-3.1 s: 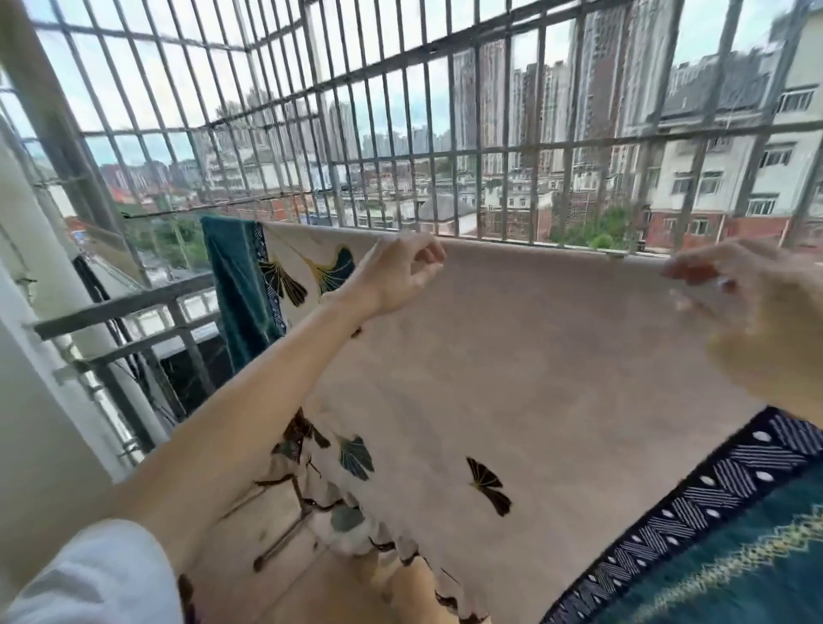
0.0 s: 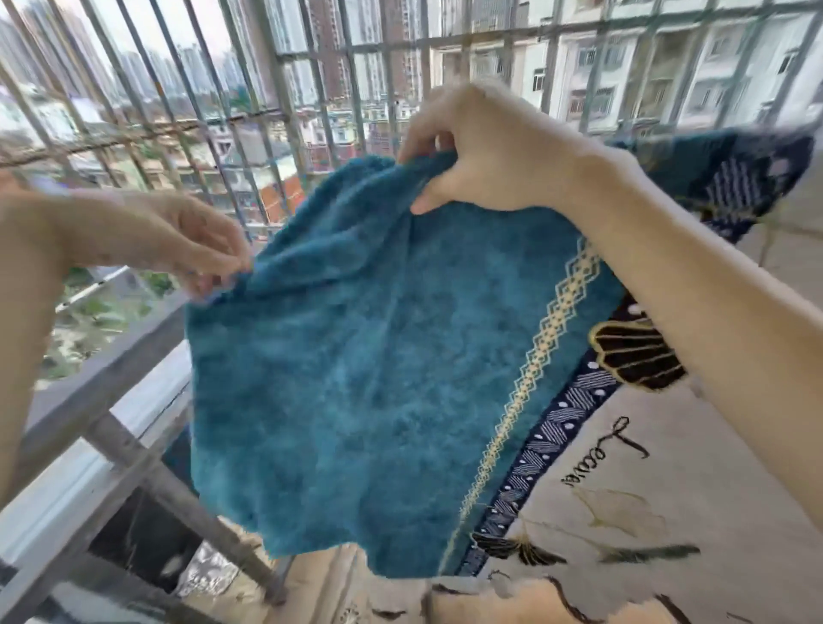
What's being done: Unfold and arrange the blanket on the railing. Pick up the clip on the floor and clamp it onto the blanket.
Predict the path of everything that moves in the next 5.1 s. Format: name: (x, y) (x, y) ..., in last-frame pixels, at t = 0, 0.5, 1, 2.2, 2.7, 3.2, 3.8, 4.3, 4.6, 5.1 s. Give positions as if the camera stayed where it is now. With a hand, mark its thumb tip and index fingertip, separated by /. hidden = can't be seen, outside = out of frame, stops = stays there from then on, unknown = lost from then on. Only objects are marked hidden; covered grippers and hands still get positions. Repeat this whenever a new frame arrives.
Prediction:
beige and teal patterned blanket: (514, 373) (577, 360) (732, 391) stops
right hand: (409, 208)/(410, 184) (444, 171)/(441, 149) (643, 161)/(631, 149) unknown

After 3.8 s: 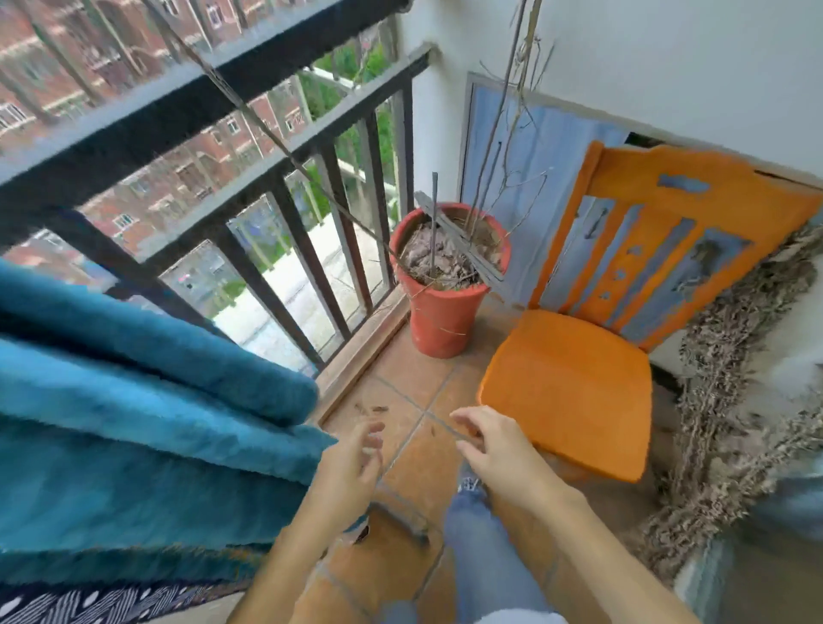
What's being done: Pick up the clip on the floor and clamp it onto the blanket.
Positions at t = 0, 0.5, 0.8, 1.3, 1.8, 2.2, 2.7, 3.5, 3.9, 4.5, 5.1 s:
small brown clip: (360, 409) (360, 409) (360, 409) (375, 408) (394, 407) (402, 353) (359, 308) outside hidden hidden hidden
small brown clip: (379, 409) (379, 409) (379, 409) (376, 410) (404, 393) (414, 333) (373, 251) hidden hidden hidden hidden
left hand: (376, 452)/(390, 426) (389, 404)/(389, 393) (371, 410)/(371, 408) (357, 403)/(354, 399) (395, 399)/(394, 401) (400, 331)/(400, 328) (349, 246)/(352, 246) unknown
right hand: (461, 443)/(450, 418) (421, 398)/(418, 396) (393, 402)/(392, 405) (376, 412)/(376, 405) (404, 395)/(399, 393) (421, 341)/(415, 337) (397, 273)/(380, 252) unknown

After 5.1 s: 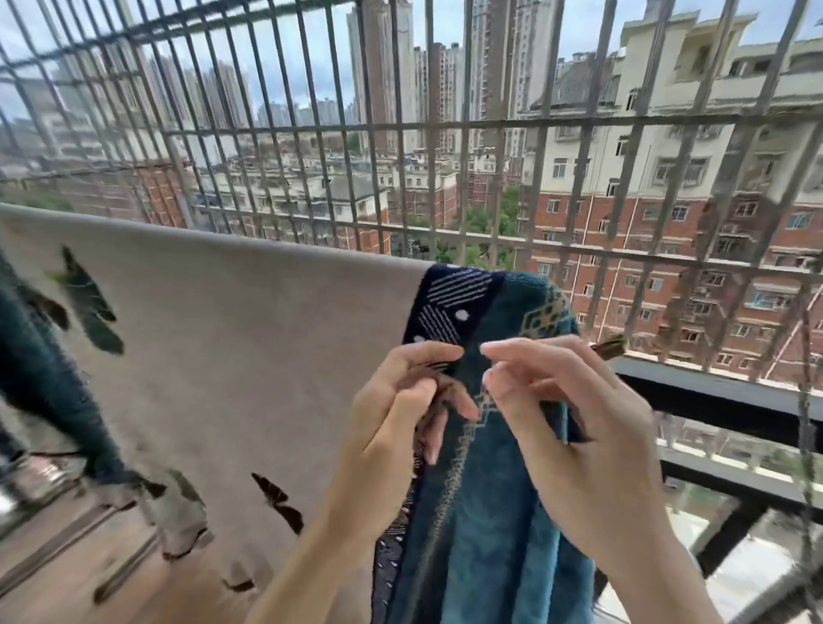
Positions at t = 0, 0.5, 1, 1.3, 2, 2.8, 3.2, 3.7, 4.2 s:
small brown clip: (243, 414) (12, 445) outside outside outside outside outside outside outside
left hand: (426, 384)/(461, 360) outside/(3, 374) outside outside outside outside outside outside outside
right hand: (499, 372)/(489, 351) (18, 449)/outside outside outside outside outside stops

